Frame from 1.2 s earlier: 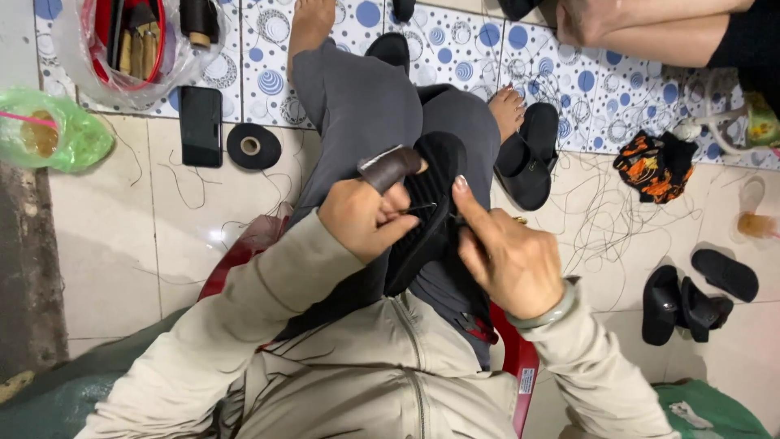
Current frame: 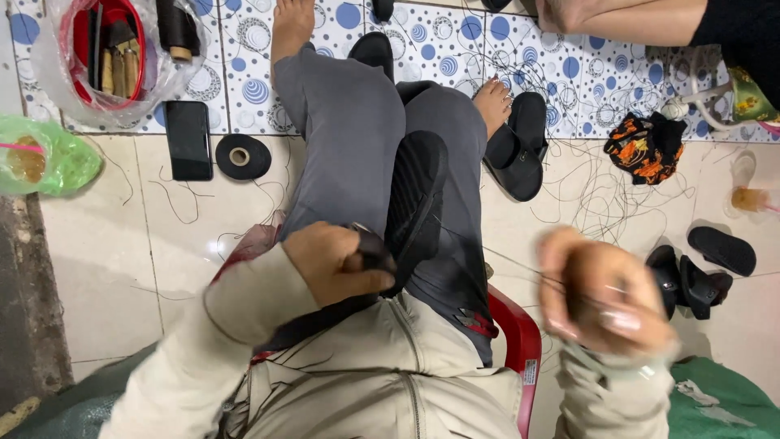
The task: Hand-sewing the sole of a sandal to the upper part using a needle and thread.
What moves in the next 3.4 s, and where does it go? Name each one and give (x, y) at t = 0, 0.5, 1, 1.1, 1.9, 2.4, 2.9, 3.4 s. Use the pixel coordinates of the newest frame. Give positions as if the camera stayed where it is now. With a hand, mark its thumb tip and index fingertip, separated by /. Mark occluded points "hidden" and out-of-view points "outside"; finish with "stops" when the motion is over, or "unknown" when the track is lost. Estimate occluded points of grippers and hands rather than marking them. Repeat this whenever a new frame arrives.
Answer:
sewing awl: (583, 299) (541, 296) (469, 220) (457, 219) (446, 211) (453, 217) (489, 232) (490, 227)
black sewing thread: (506, 260) (501, 265) (470, 241) (464, 237) (419, 202) (418, 201) (454, 217) (449, 216)
left hand: (390, 283)/(383, 274) outside/(337, 21) (399, 200)/(405, 118) (429, 240)/(434, 139) (433, 238)/(448, 141) (411, 292)/(417, 285) (432, 226)/(423, 167) (424, 250)/(405, 219)
right hand: (605, 314)/(598, 305) (512, 287)/(516, 290) (482, 244)/(468, 210) (473, 240)/(455, 205) (452, 224)/(454, 206) (452, 222)/(457, 176) (498, 238)/(467, 189) (464, 228)/(461, 218)

